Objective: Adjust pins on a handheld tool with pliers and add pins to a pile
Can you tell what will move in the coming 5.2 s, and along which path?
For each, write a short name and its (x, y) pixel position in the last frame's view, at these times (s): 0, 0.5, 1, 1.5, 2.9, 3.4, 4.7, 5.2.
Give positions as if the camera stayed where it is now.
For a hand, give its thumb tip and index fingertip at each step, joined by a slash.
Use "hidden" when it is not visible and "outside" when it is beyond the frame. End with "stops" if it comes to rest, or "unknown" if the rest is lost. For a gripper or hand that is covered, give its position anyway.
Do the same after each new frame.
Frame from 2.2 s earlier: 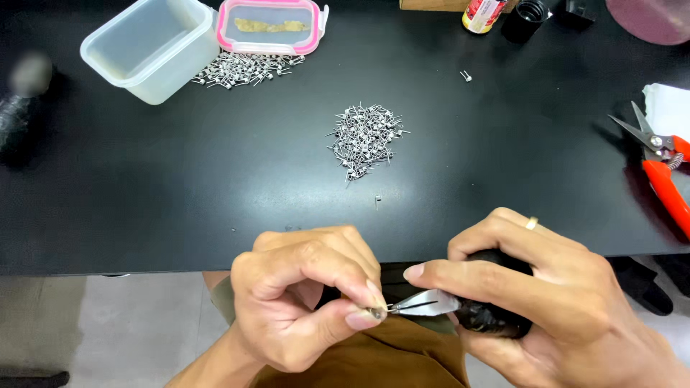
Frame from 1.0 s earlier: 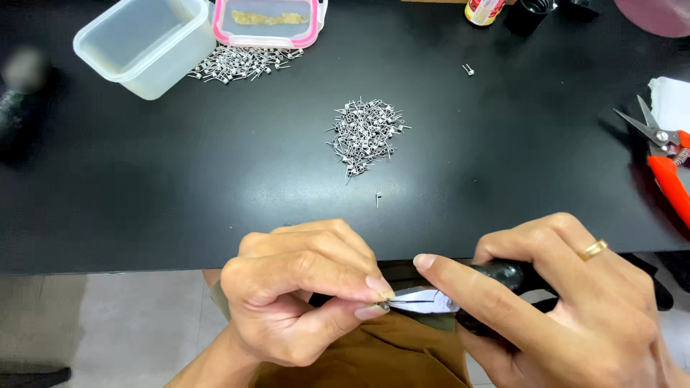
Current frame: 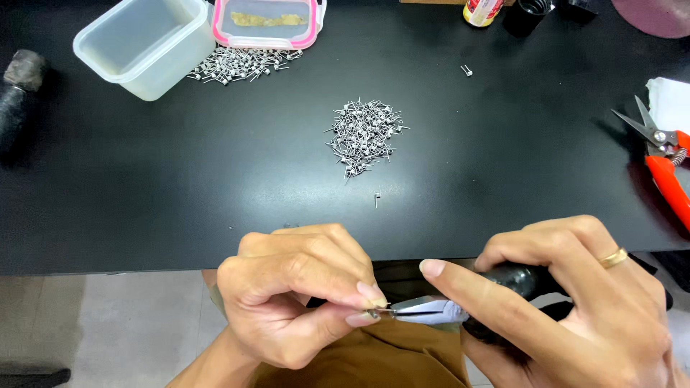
black-handled needle-nose pliers: (483, 306) (506, 282) (479, 233) (478, 239) (397, 288) (393, 289) (408, 307) (407, 301)
yellow and black screwdriver: hidden hidden (377, 259) (364, 234) (355, 214) (355, 215) (351, 226) (353, 227)
small two-legged metal coil pin: (375, 313) (372, 316) (418, 250) (405, 235) (390, 207) (390, 209) (382, 224) (386, 226)
left hand: (378, 300)/(367, 302) (375, 303)/(364, 302) (388, 279)/(426, 247) (377, 256)/(409, 238) (368, 229)/(387, 209) (372, 230)/(389, 209) (367, 244)/(385, 225) (370, 245)/(387, 226)
right hand: (503, 284)/(434, 265) (474, 264)/(445, 248) (425, 241)/(441, 220) (444, 246)/(446, 220) (392, 279)/(362, 273) (393, 287)/(358, 270) (404, 304)/(367, 288) (403, 300)/(368, 286)

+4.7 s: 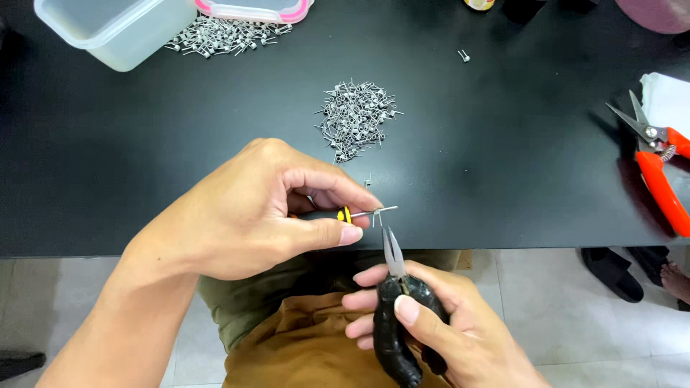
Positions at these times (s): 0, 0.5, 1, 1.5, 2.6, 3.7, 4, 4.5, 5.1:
black-handled needle-nose pliers: (400, 301) (399, 294) (455, 240) (462, 238) (505, 250) (571, 148) stops
yellow and black screwdriver: (343, 216) (345, 217) (362, 231) (321, 214) (243, 95) (183, 148) (204, 166) (199, 173) (209, 159)
small two-legged metal coil pin: (376, 214) (380, 216) (405, 231) (363, 215) hidden hidden hidden hidden hidden
left hand: (359, 235)/(378, 216) (363, 236)/(381, 216) (382, 251)/(408, 238) (337, 236)/(363, 216) (268, 138)/(253, 81) (221, 154)/(241, 150) (238, 177)/(247, 183) (231, 179)/(241, 186) (228, 169)/(246, 135)
right hand: (396, 299)/(357, 279) (395, 293)/(358, 277) (440, 244)/(423, 217) (454, 240)/(437, 217) (489, 260)/(468, 229) (574, 200)/(588, 193) (399, 285)/(390, 269) (376, 246)/(404, 262) (408, 212)/(415, 203)

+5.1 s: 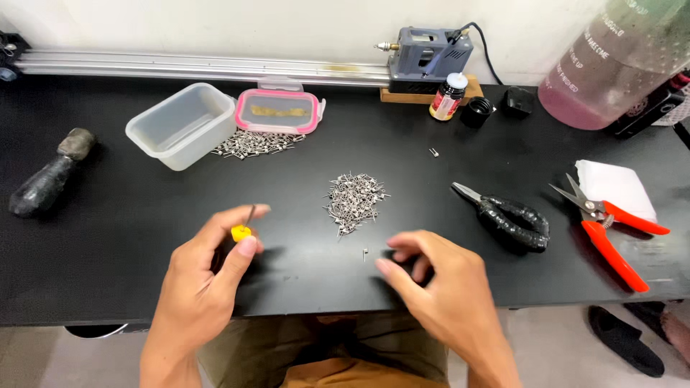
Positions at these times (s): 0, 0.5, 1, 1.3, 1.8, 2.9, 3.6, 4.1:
black-handled needle-nose pliers: (502, 217) (502, 217) (502, 217) (502, 217) (486, 208) (412, 275) (431, 279) (432, 280)
yellow and black screwdriver: (239, 234) (312, 277) (367, 311) (370, 315) (347, 279) (341, 257) (347, 255) (343, 261)
small two-legged metal coil pin: (365, 253) (380, 268) (397, 287) (409, 300) (376, 262) (362, 231) (369, 234) (367, 242)
left hand: (253, 240)/(265, 216) (323, 287)/(340, 269) (383, 323)/(395, 317) (382, 329)/(410, 308) (356, 287)/(381, 260) (351, 266)/(366, 222) (354, 263)/(362, 226) (355, 271)/(364, 237)
right hand: (384, 266)/(389, 259) (385, 262)/(391, 269) (405, 305)/(403, 300) (400, 309)/(405, 299) (485, 225)/(479, 190) (405, 269)/(401, 238) (426, 283)/(415, 247) (424, 288)/(409, 254)

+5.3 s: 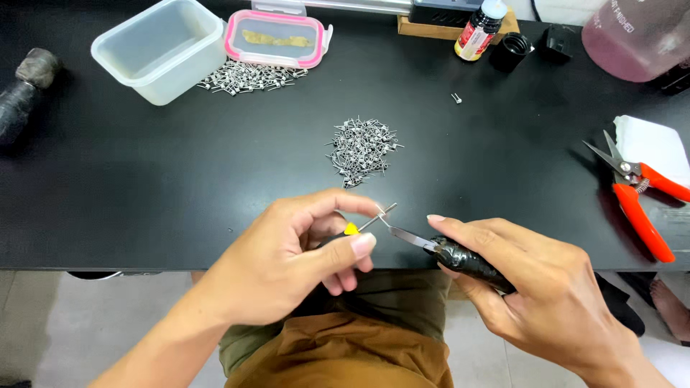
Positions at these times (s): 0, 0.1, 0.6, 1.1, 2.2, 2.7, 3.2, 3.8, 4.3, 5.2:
black-handled needle-nose pliers: (457, 257) (456, 257) (453, 258) (455, 267) (467, 298) (466, 301) (467, 298) (492, 282) (471, 304) (458, 300)
yellow and black screwdriver: (349, 231) (343, 244) (331, 245) (318, 246) hidden hidden hidden hidden hidden hidden
small two-legged metal coil pin: (383, 218) (379, 219) (374, 223) (374, 224) (371, 299) (372, 304) (366, 302) (373, 305) (373, 300) (368, 312)
left hand: (368, 244)/(384, 219) (367, 246)/(379, 234) (366, 227)/(369, 241) (360, 228)/(366, 234) (371, 292)/(368, 284) (364, 278)/(368, 285) (361, 276)/(362, 285) (369, 284)/(366, 287) (365, 275)/(366, 284) (367, 302)/(359, 298)
right hand: (454, 266)/(437, 224) (456, 265)/(437, 226) (457, 264)/(434, 226) (447, 278)/(434, 235) (462, 285)/(419, 263) (443, 282)/(416, 263) (479, 287)/(422, 263) (466, 266)/(445, 240) (451, 294)/(418, 266) (445, 305)/(403, 279)

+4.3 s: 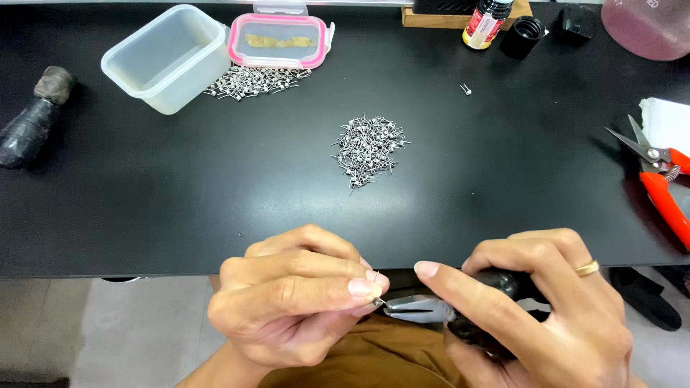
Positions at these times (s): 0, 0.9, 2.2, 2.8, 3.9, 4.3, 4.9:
black-handled needle-nose pliers: (474, 311) (467, 308) (467, 304) (473, 305) (462, 255) (415, 305) (387, 299)
yellow and black screwdriver: hidden hidden hidden hidden (367, 266) (349, 232) (347, 227)
small two-legged metal coil pin: (379, 303) (374, 316) (381, 307) (378, 308) (408, 263) (383, 232) (380, 223)
left hand: (369, 278)/(369, 289) (371, 306)/(364, 302) (381, 296)/(374, 297) (378, 301)/(370, 298) (386, 279)/(416, 273) (367, 248)/(384, 233) (366, 241)/(380, 224)
right hand: (462, 295)/(426, 267) (457, 306)/(411, 281) (472, 273)/(421, 269) (484, 283)/(430, 267) (418, 269)/(430, 240) (408, 301)/(384, 275) (383, 292)/(354, 277)

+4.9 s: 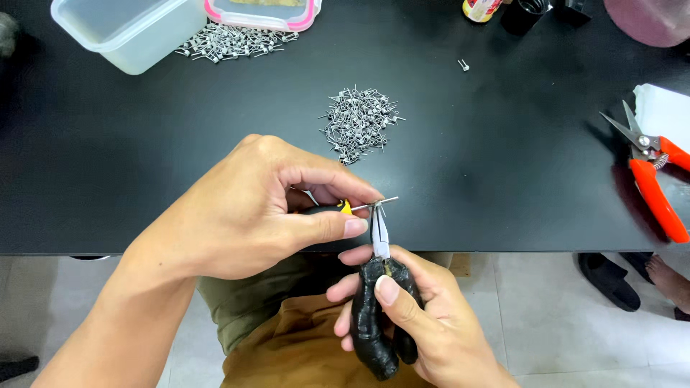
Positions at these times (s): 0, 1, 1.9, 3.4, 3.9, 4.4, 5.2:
black-handled needle-nose pliers: (381, 286) (387, 294) (445, 247) (533, 237) (493, 166) (530, 182) (530, 182)
yellow and black screwdriver: (342, 209) (337, 221) (360, 227) (250, 129) (280, 148) (321, 171) (318, 168)
small two-legged metal coil pin: (376, 206) (371, 218) (401, 226) hidden hidden hidden hidden
small clump of metal pins: hidden hidden hidden hidden hidden (376, 153) (382, 185)
left hand: (362, 224)/(376, 206) (355, 235)/(371, 221) (382, 248)/(404, 228) (275, 163)/(267, 104) (292, 162)/(312, 141) (336, 185)/(351, 165) (334, 181)/(348, 165)
right hand: (378, 279)/(345, 262) (381, 287)/(350, 274) (440, 246)/(420, 224) (558, 233)/(503, 204) (454, 178)/(460, 137) (391, 175)/(381, 157) (408, 189)/(396, 179)

